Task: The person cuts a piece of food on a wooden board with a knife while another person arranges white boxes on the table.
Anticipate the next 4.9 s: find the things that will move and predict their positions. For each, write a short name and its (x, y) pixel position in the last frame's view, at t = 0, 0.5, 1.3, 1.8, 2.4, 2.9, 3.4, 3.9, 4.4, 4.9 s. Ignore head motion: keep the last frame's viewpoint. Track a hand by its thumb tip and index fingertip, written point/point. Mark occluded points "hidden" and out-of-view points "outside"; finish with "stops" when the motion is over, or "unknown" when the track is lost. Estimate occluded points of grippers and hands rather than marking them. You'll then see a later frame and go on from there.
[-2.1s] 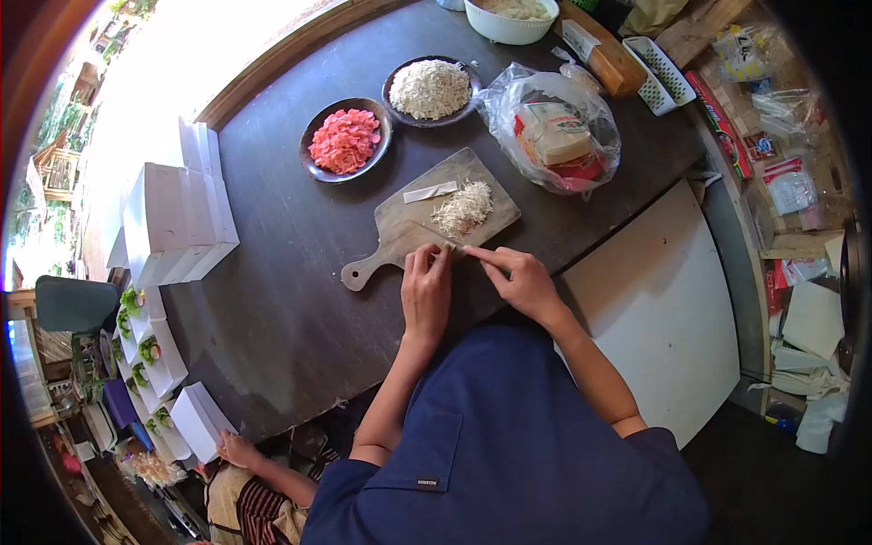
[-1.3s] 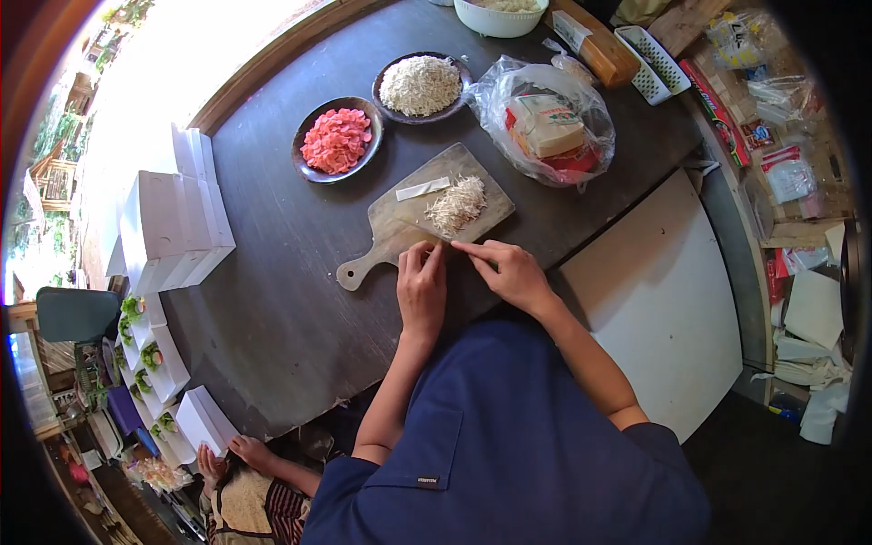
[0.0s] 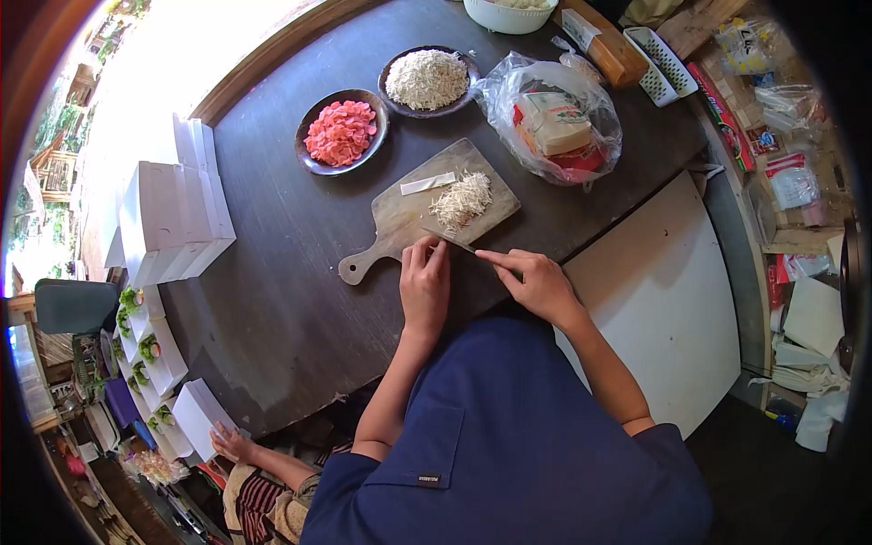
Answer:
right hand: (497, 270)/(480, 250) (490, 267)/(473, 247) (495, 269)/(477, 250) (484, 261)/(467, 242) (477, 256)/(460, 238) (486, 265)/(469, 246) (497, 269)/(479, 250) (488, 265)/(471, 246) (478, 260)/(459, 243) (494, 268)/(475, 250)

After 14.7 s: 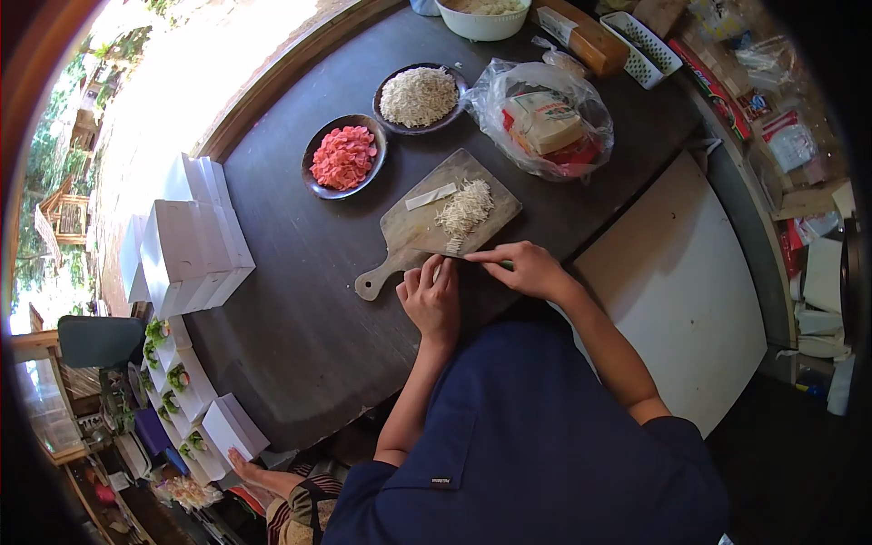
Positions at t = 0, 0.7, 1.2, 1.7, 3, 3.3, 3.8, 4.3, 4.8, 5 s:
small green-handled knife: (461, 256) (454, 254) (478, 261) (468, 248) (484, 257) (462, 252) (462, 252) (474, 254) (457, 251) (467, 249)
right hand: (488, 269)/(467, 256) (482, 265)/(462, 251) (507, 274)/(486, 257) (496, 260)/(477, 244) (514, 270)/(493, 254) (490, 264)/(470, 250) (490, 262)/(472, 250) (503, 264)/(484, 252) (484, 261)/(467, 248) (494, 259)/(478, 246)

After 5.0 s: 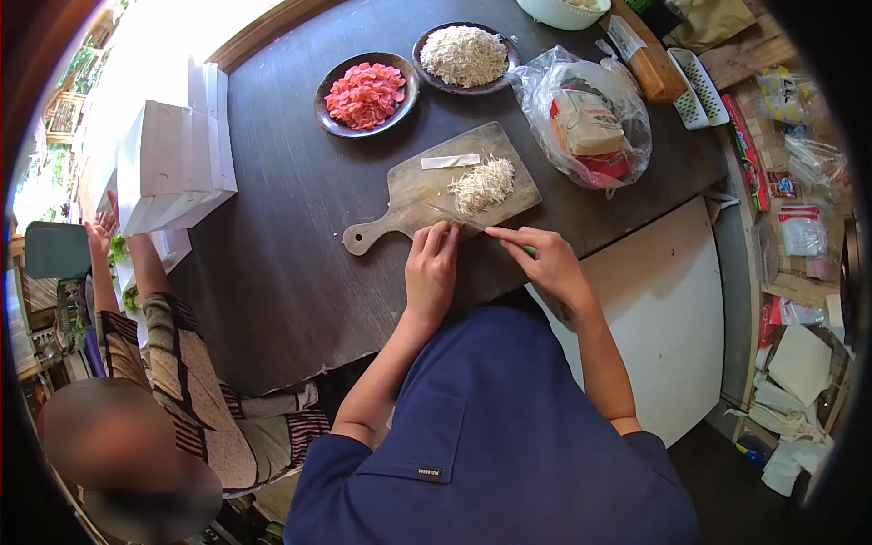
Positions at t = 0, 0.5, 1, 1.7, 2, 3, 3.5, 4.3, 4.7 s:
right hand: (504, 246)/(490, 228) (486, 243)/(473, 226) (494, 249)/(480, 231) (487, 242)/(472, 226) (508, 257)/(494, 238) (494, 248)/(482, 231) (490, 242)/(479, 224) (509, 257)/(496, 240) (486, 244)/(473, 227)

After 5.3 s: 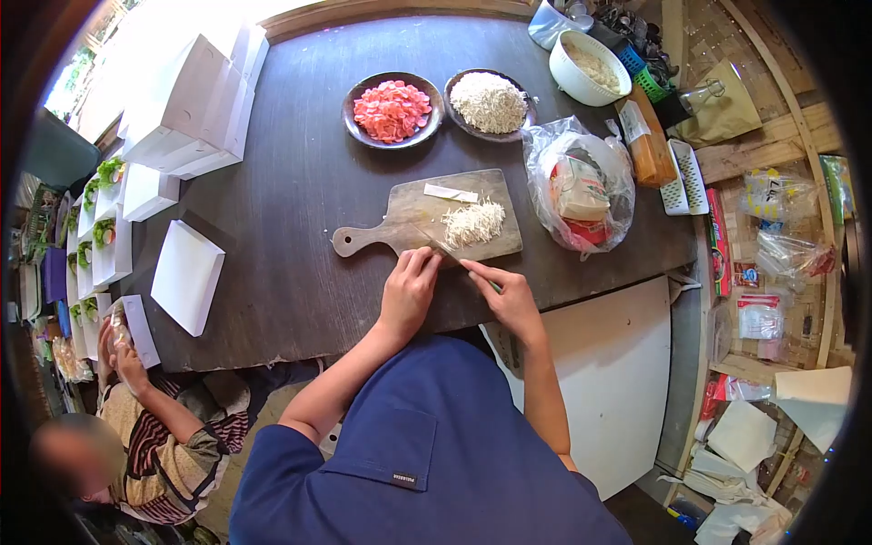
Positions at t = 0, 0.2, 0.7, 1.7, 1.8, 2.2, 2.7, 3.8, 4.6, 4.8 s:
small green-handled knife: (456, 258) (465, 271) (459, 267) (455, 258) (459, 267) (449, 256) (448, 260) (477, 270) (470, 236) (476, 254)
small pale strip of food: hidden hidden hidden hidden hidden hidden hidden (432, 255) (441, 255) (450, 251)
right hand: (471, 275)/(464, 256) (484, 290)/(476, 272) (474, 285)/(465, 268) (469, 277)/(461, 260) (477, 285)/(469, 269) (463, 275)/(455, 259) (464, 279)/(456, 262) (499, 285)/(486, 271) (485, 252)/(475, 235) (494, 276)/(483, 258)

